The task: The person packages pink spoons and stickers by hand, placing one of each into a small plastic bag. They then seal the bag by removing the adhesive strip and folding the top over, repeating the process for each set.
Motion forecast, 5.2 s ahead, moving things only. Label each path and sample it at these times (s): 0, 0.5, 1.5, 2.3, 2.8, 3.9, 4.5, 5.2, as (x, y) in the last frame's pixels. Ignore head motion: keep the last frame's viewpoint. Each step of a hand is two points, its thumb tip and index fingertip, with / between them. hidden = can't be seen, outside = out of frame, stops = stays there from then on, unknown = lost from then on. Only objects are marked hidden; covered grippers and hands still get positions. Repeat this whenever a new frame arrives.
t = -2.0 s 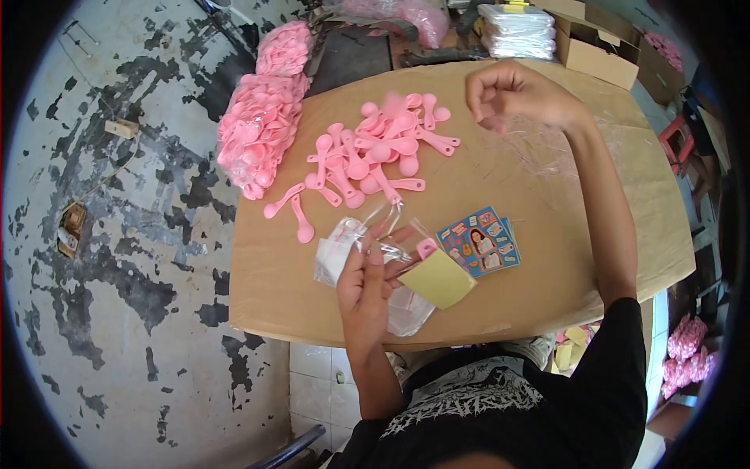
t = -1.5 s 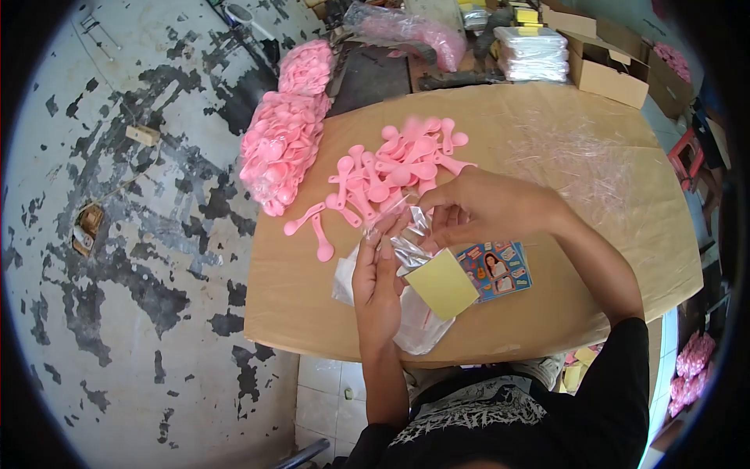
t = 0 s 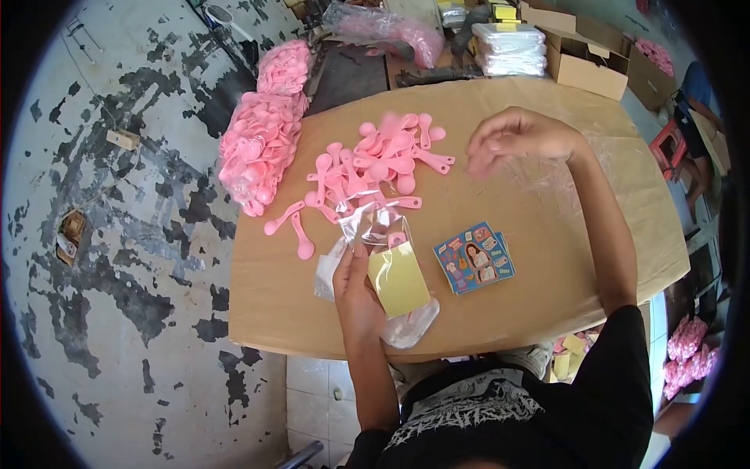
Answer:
clear bag packed with spoon and sticker: (394, 264) (388, 263) (417, 273) (418, 291) (492, 305) hidden hidden hidden
clear plastic bag: hidden hidden hidden hidden hidden (428, 217) (375, 305) (343, 295)
blue sticker card with yellow back: (471, 258) (471, 258) (471, 258) (471, 258) (471, 258) (471, 258) (471, 258) (421, 231)
left hand: (355, 245)/(371, 225) (351, 248)/(370, 228) (383, 255)/(386, 236) (388, 276)/(389, 273) (372, 312)/(356, 286) (386, 331)/(383, 313) (379, 282)/(395, 258) (338, 279)/(337, 259)
right hand: (492, 156)/(469, 158) (461, 180)/(457, 172) (419, 233)/(403, 231) (443, 250)/(425, 263) (503, 298)/(478, 283) (425, 189)/(423, 188) (460, 261)/(468, 246) (433, 233)/(437, 230)

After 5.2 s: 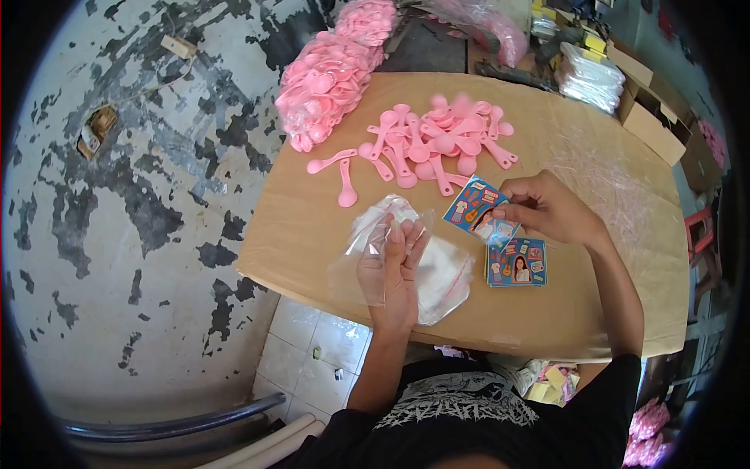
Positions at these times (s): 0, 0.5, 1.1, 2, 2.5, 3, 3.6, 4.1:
clear plastic bag: (387, 252) (377, 248) (381, 253) (312, 256) (336, 247) (498, 192) (470, 282) (462, 285)
blue sticker card with yellow back: (483, 212) (449, 242) (400, 255) (302, 265) (315, 262) (467, 211) (474, 307) (459, 308)
pink plastic spoon: (330, 159) (330, 159) (330, 159) (326, 158) (398, 217) (472, 195) (472, 266) (476, 275)
left hand: (390, 233)/(389, 214) (407, 234)/(407, 214) (358, 248)/(376, 207) (303, 251)/(297, 234) (309, 254)/(306, 232) (385, 267)/(378, 211) (451, 265)/(460, 239) (449, 244)/(452, 223)
right hand: (497, 217)/(498, 216) (458, 246)/(460, 244) (423, 253)/(419, 247) (341, 163)/(339, 158) (417, 210)/(415, 207) (514, 175)/(511, 173) (482, 220)/(477, 217) (463, 241)/(460, 218)

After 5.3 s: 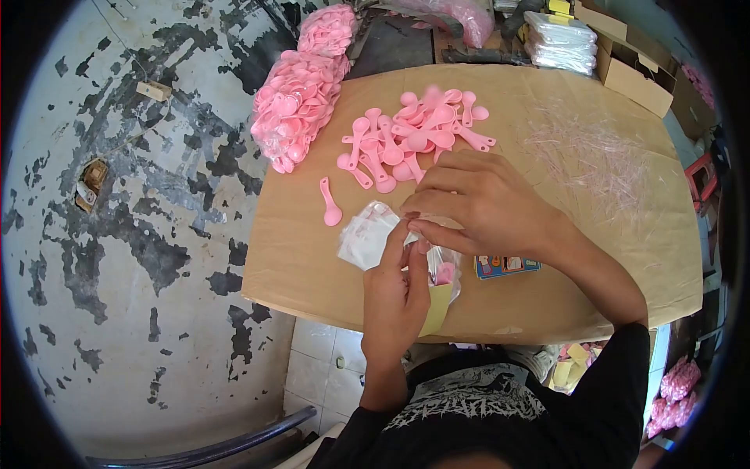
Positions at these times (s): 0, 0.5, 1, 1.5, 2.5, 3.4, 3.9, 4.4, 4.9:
clear plastic bag: (436, 284) (410, 287) (413, 258) (412, 262) (410, 274) (442, 284) hidden hidden hidden
blue sticker card with yellow back: (436, 308) (422, 314) (420, 283) (414, 275) (411, 283) (441, 294) hidden hidden hidden
pink plastic spoon: (444, 273) (426, 287) (427, 249) (417, 230) (416, 240) (442, 244) hidden hidden hidden
clear plastic bag: hidden hidden hidden hidden hidden hidden hidden (458, 211) (408, 247)
blue sticker card with yellow back: (506, 265) (506, 265) (506, 265) (506, 265) (506, 265) (506, 265) (506, 265) (506, 265) (505, 249)
left hand: (420, 246)/(408, 214) (375, 257)/(386, 227) (379, 224)/(390, 192) (373, 226)/(384, 199) (383, 252)/(398, 240) (414, 290)/(383, 255) (397, 293)/(392, 278) (407, 310)/(403, 287) (392, 240)/(403, 210)
right hand: (424, 231)/(420, 208) (523, 175)/(514, 174) (464, 215)/(438, 193) (424, 233)/(409, 216) (451, 238)/(425, 247) (454, 280)/(429, 243) (412, 247)/(423, 233) (440, 190)/(444, 197) (506, 248)/(508, 221)

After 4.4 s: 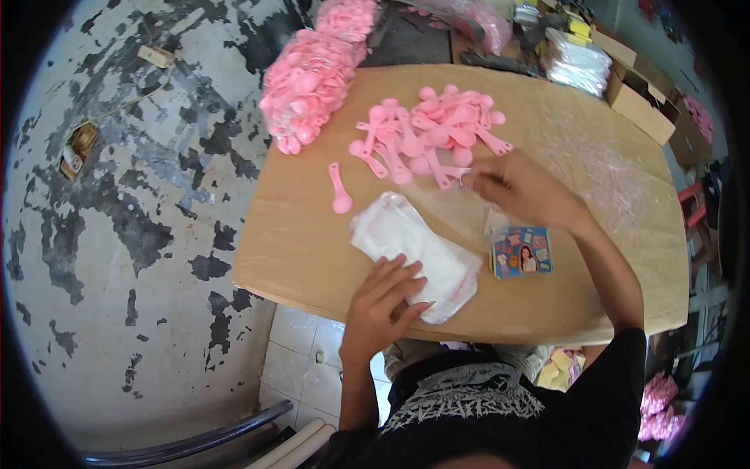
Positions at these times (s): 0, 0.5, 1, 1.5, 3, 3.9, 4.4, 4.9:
clear plastic bag: (490, 209) (441, 240) (359, 239) (338, 222) (287, 266) (342, 225) (402, 232) (580, 155)
blue sticker card with yellow back: (521, 251) (526, 249) (506, 195) (446, 245) (279, 272) (322, 239) (376, 241) (539, 168)
pink plastic spoon: (339, 189) (339, 189) (339, 189) (339, 189) (321, 171) (482, 129) (454, 229) (569, 179)
left hand: (425, 306)/(423, 282) (429, 231)/(437, 202) (389, 225)/(391, 204) (398, 230)/(398, 211) (292, 267)/(274, 242) (326, 227)/(312, 207) (419, 249)/(371, 201) (417, 246)/(396, 182)
right hand: (476, 186)/(476, 193) (530, 248)/(530, 224) (517, 200)/(513, 191) (451, 244)/(452, 240) (352, 174)/(345, 163) (513, 140)/(512, 133) (498, 213)/(492, 201) (603, 154)/(605, 145)

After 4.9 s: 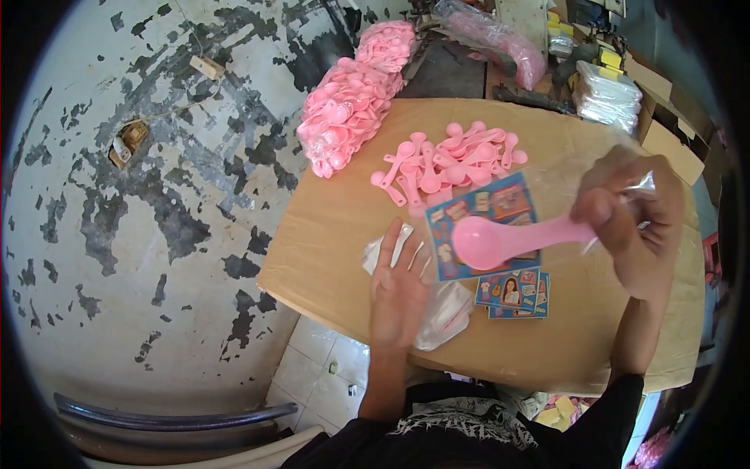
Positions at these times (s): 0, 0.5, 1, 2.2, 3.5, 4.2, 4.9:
clear plastic bag: (527, 215) (490, 255) (480, 287) (440, 246) (511, 266) (506, 268) (502, 281)
blue sticker card with yellow back: (483, 226) (499, 282) (485, 313) (436, 269) (508, 278) (497, 290) (494, 299)
pink plastic spoon: (516, 238) (475, 266) (473, 287) (436, 232) (517, 237) (506, 252) (505, 264)
left hand: (390, 279)/(396, 219) (507, 276)/(508, 246) (454, 259)/(466, 237) (416, 199)/(434, 189) (507, 209)/(519, 208) (492, 199)/(508, 198) (500, 213)/(510, 208)
right hand: (554, 214)/(560, 204) (519, 185)/(511, 179) (480, 243)/(477, 226) (581, 130)/(563, 115) (528, 240)/(520, 234) (519, 257)/(515, 252) (545, 233)/(539, 222)

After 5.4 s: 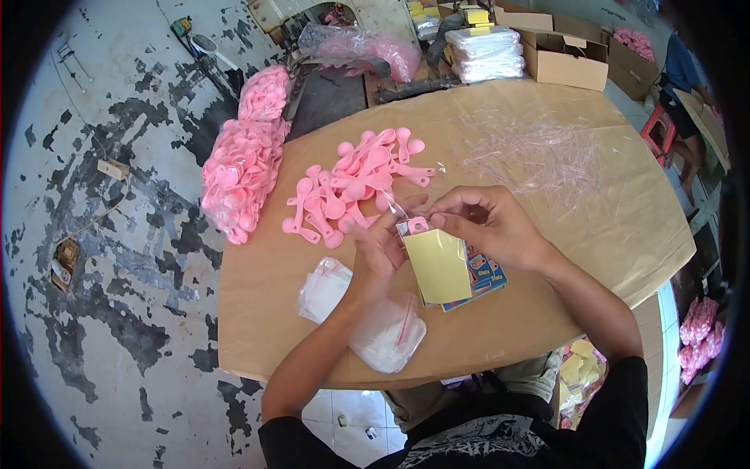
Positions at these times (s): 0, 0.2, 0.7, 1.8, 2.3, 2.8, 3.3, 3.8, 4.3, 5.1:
clear plastic bag: (436, 252) (435, 237) (429, 251) (433, 262) (618, 300) hidden hidden hidden hidden hidden
blue sticker card with yellow back: (438, 266) (435, 255) (430, 265) (431, 270) (606, 316) hidden hidden hidden hidden hidden
clear plastic bag: hidden hidden hidden hidden hidden hidden hidden (351, 311) (374, 290) (368, 305)
left hand: (362, 208)/(418, 198) (410, 218)/(419, 202) (393, 215)/(410, 206) (418, 256)/(416, 237) outside outside outside outside outside outside
right hand: (438, 224)/(430, 221) (442, 215)/(434, 205) (441, 219)/(429, 210) (476, 215)/(456, 214) (641, 284)/(638, 229) (630, 355)/(635, 351) (487, 283)/(475, 273) (373, 303)/(391, 293) (379, 283)/(390, 278) (374, 288)/(367, 282)

